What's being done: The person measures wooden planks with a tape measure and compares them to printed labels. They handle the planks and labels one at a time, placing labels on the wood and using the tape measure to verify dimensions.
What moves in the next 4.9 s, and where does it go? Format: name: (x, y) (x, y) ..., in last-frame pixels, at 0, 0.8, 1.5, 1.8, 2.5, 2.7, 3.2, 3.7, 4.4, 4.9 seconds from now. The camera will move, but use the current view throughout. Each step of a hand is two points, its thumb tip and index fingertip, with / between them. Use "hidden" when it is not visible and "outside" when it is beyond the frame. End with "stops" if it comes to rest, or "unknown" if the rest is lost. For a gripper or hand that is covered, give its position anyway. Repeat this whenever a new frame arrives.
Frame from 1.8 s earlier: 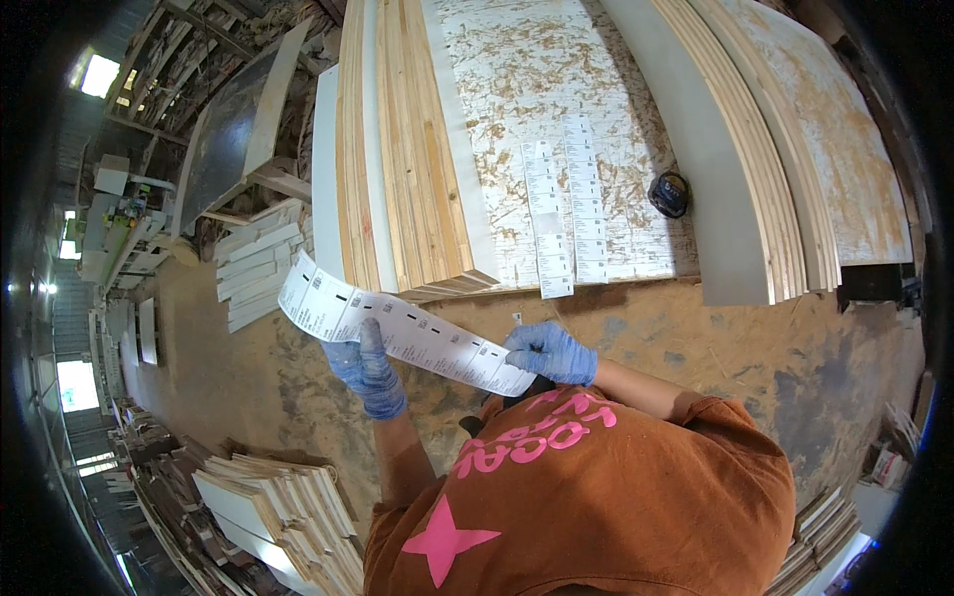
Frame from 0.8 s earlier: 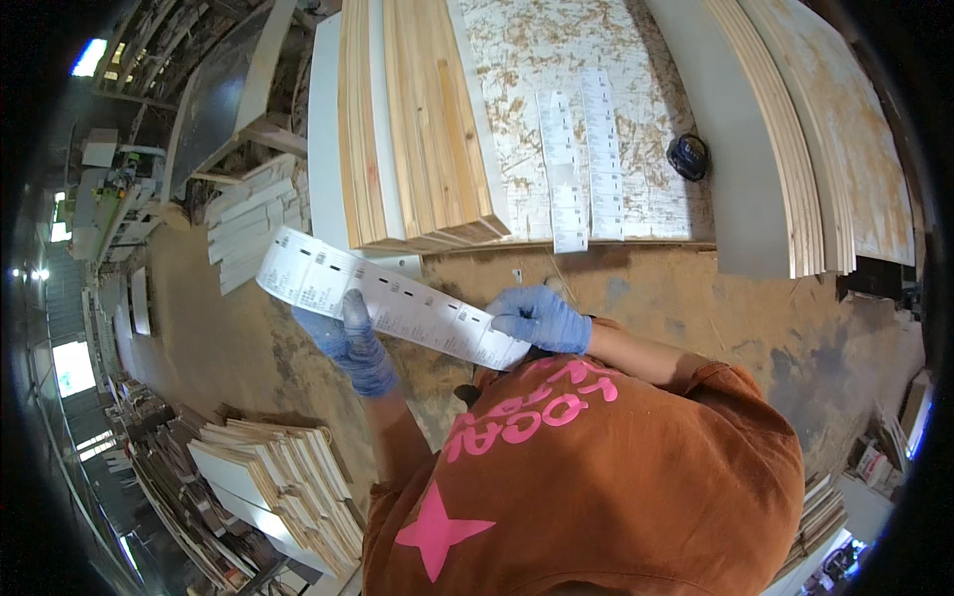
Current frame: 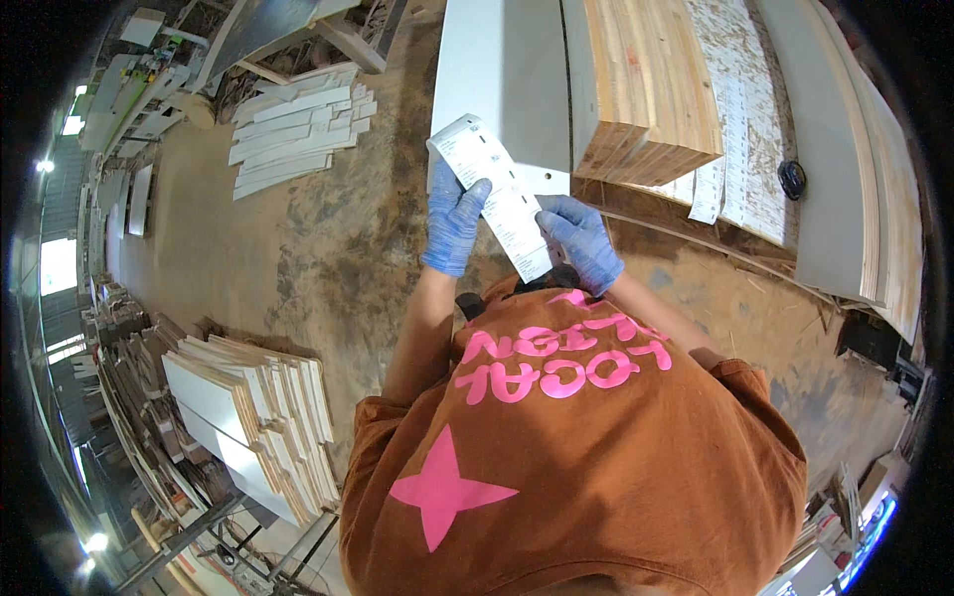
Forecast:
long curling strip of printed labels: (495, 191) (484, 194) (481, 193) (477, 195) (475, 195) (455, 177) (442, 153) (518, 104) (547, 102) (537, 103)
white laminated wooden plank: (499, 74) (499, 74) (499, 74) (499, 74) (499, 74) (499, 74) (502, 25) outside outside outside
left hand: (488, 181)/(468, 149) (454, 168)/(461, 150) (473, 191)/(466, 153) (469, 189)/(460, 152) (465, 185)/(462, 159) (438, 174)/(437, 165) (432, 162)/(436, 152) (494, 113)/(499, 85) (528, 100)/(548, 84) (505, 117)/(554, 82)
right hand: (540, 219)/(531, 212) (517, 229)/(514, 211) (520, 222)/(516, 205) (521, 225)/(514, 206) (511, 240)/(506, 217) (528, 226)/(529, 208) (540, 222)/(550, 185) (507, 202)/(546, 157) (700, 168)/(724, 159) (700, 161)/(714, 148)

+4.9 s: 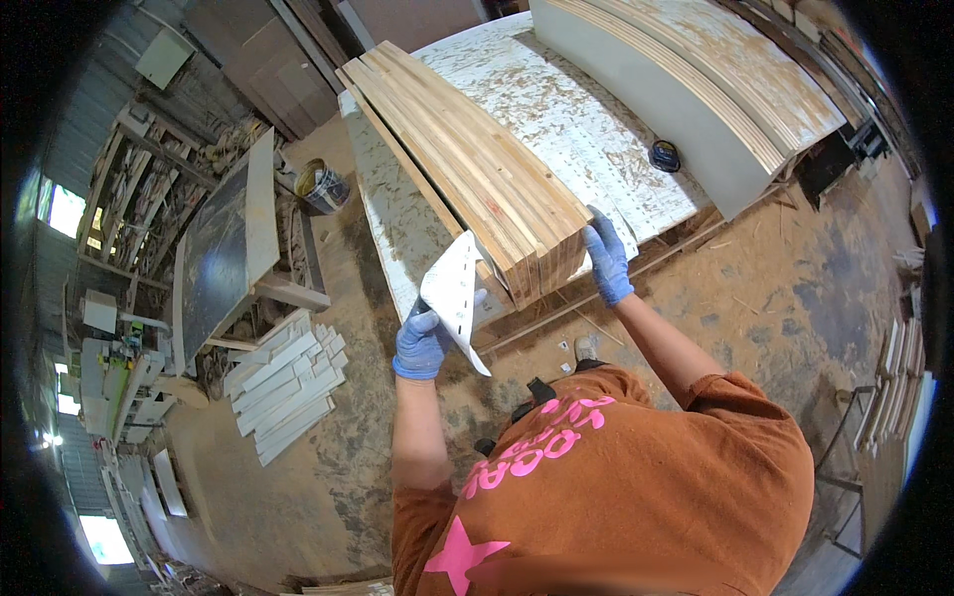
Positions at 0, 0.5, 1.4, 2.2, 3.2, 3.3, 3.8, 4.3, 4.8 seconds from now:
long curling strip of printed labels: (453, 291) (421, 257) (436, 254) (427, 275) (498, 349) (506, 347) (604, 306) (672, 212) (677, 195)
creased strip of printed labels: (593, 191) (593, 191) (593, 191) (593, 191) (584, 192) (583, 190) (589, 108) outside (711, 78)
flat strip of printed labels: (617, 170) (617, 170) (617, 170) (606, 169) (588, 182) (587, 180) (588, 106) outside (697, 70)
left hand: (440, 318)/(454, 265) (381, 304)/(396, 297) (386, 311)/(398, 306) (391, 327)/(397, 331) (473, 370)/(480, 343) (483, 368)/(492, 337) (579, 317)/(600, 285) (660, 222)/(660, 197) (667, 202)/(664, 184)
right hand: (585, 230)/(589, 208) (595, 226)/(589, 213) (619, 232)/(634, 213) (627, 213)/(631, 195) (612, 242)/(607, 221) (613, 239)/(608, 219) (643, 128)/(633, 113) (727, 26)/(720, 11) (736, 108)/(728, 90)

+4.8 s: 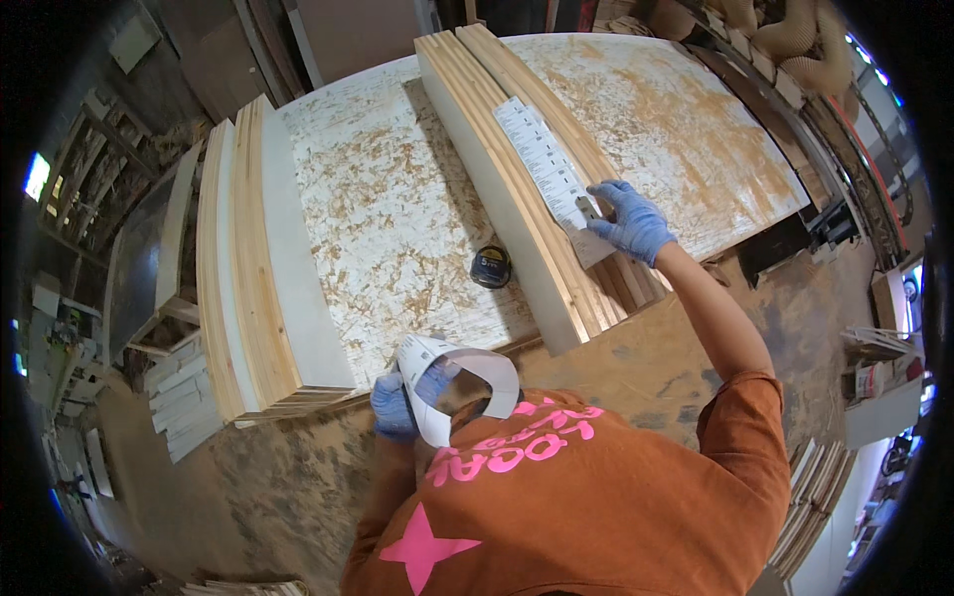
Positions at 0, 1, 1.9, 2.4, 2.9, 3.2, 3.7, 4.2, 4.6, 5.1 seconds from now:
long curling strip of printed labels: (425, 359) (435, 353) (427, 345) (419, 333) (387, 354) (242, 403) (244, 311) (272, 305) (281, 312) (284, 297)
flat strip of printed labels: (546, 161) (594, 169) (611, 198) (613, 190) stops
white laminated plank with two holes: (294, 250) (294, 250) (294, 250) (294, 250) (294, 250) (294, 250) (294, 250) (284, 237) (281, 237) (323, 235)
left hand: (393, 377)/(422, 337) (404, 373)/(432, 336) (396, 365)/(428, 328) (391, 360)/(421, 325) (357, 383)/(367, 343) (220, 443)/(223, 379) (218, 313)/(223, 287) (265, 293)/(265, 267) (267, 301)/(272, 271) (267, 297)/(270, 274)
right hand: (592, 221)/(594, 189) (655, 208)/(653, 190) (662, 253)/(655, 239) (650, 312)/(628, 295) (510, 380)/(492, 374) (472, 373)/(459, 369) (342, 338)/(339, 314) (288, 304)/(297, 276) (292, 304)/(298, 273) (365, 272)/(369, 253)

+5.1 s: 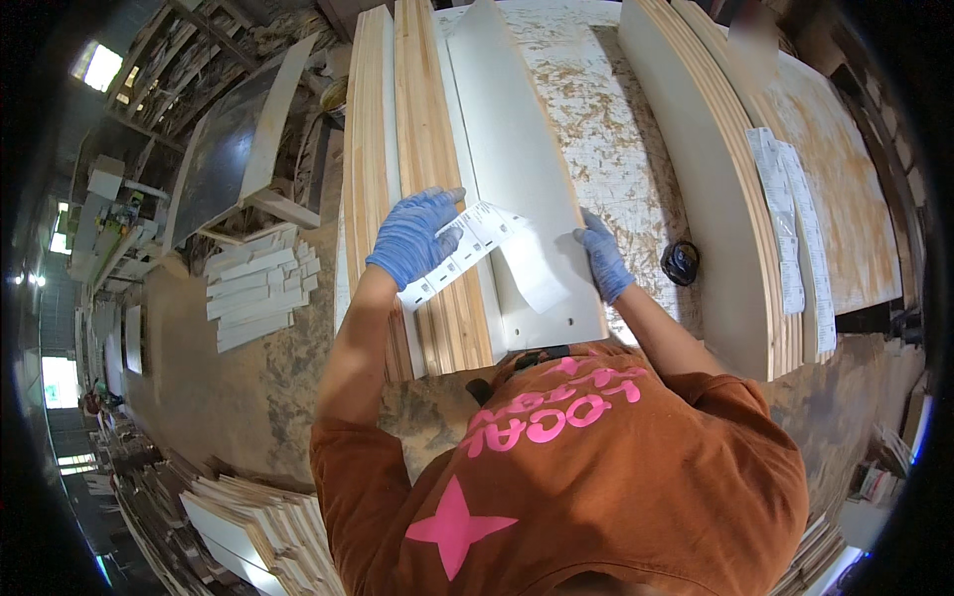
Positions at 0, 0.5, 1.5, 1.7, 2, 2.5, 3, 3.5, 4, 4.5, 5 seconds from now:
long curling strip of printed labels: (474, 238) (470, 237) (451, 195) (457, 207) (448, 209) (455, 212) stops
left hand: (450, 233)/(459, 205) (453, 234)/(459, 198) (424, 181)/(431, 187) (412, 175)/(427, 180) (429, 190)/(401, 147) (440, 194)/(396, 141) stops
right hand: (573, 234)/(571, 210) (597, 252)/(601, 231) (467, 187)/(458, 173) (478, 202)/(463, 187) (492, 237)/(476, 222) (494, 238)/(482, 222) (500, 248)/(490, 209) (520, 284)/(503, 253) (517, 280)/(509, 269) stops

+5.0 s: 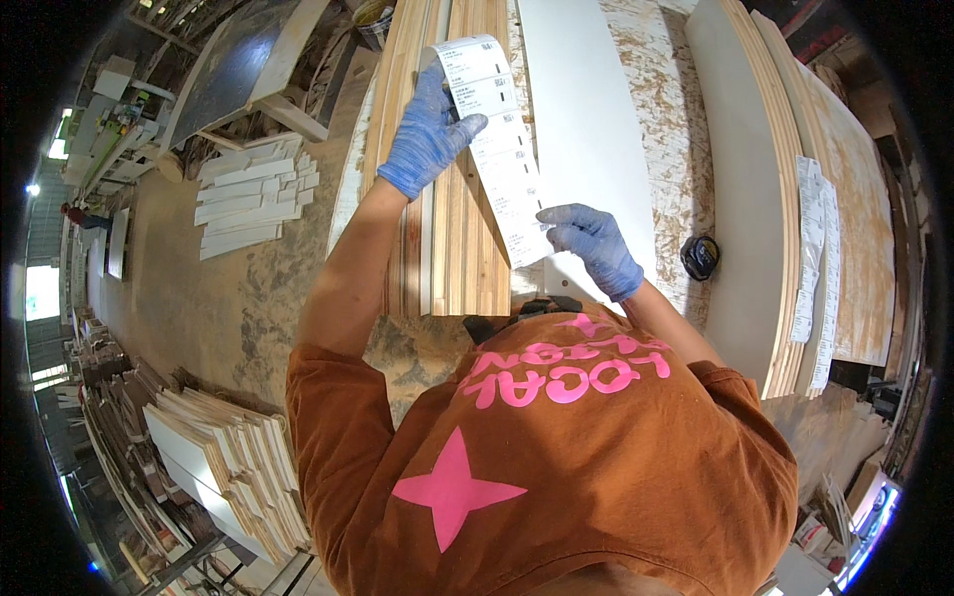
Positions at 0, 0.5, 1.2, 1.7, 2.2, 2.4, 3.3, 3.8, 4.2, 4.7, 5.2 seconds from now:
long curling strip of printed labels: (501, 149) (486, 120) (484, 119) (485, 119) (489, 118) (485, 118) (484, 125) (491, 130) (480, 101) (485, 130) (494, 158)
single printed label: (529, 246) (598, 209) (585, 208) (592, 210) (595, 221) stops
black and yellow tape measure: (699, 256) (699, 256) (699, 256) (699, 256) (699, 256) (699, 256) (696, 254) (676, 228) (552, 125) (535, 144) (539, 149)
left hand: (485, 118)/(454, 59) (474, 113)/(449, 70) (471, 114)/(445, 71) (476, 112)/(458, 75) (481, 113)/(459, 72) (477, 111)/(458, 73) (468, 109)/(446, 74) (464, 111)/(460, 94) (489, 121)/(471, 81) (504, 154)/(495, 125) (506, 168)/(497, 136)
right hand: (556, 232)/(542, 222) (619, 213)/(617, 204) (621, 215)/(611, 197) (618, 209)/(608, 196) (616, 221)/(620, 208) (619, 223)/(631, 203) (671, 258)/(691, 232) (682, 206)/(672, 208) (572, 109)/(547, 115) (538, 125)/(537, 118) (514, 176)/(530, 134)

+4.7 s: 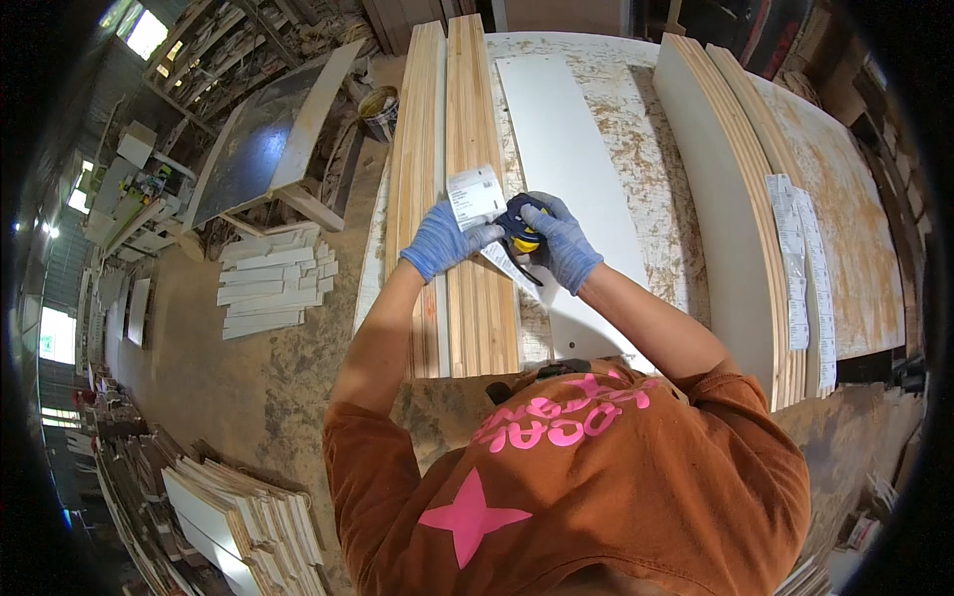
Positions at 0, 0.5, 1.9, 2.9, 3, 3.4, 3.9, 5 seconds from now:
long curling strip of printed labels: (483, 216) (493, 240) stops
black and yellow tape measure: (523, 223) (524, 227) (665, 270) (679, 272) stops
left hand: (501, 235)/(491, 211) (503, 248)/(494, 220) (460, 201)/(461, 186) stops
right hand: (526, 206)/(525, 200) (510, 254)/(520, 215) (636, 262)/(651, 262) (655, 262)/(671, 262) stops

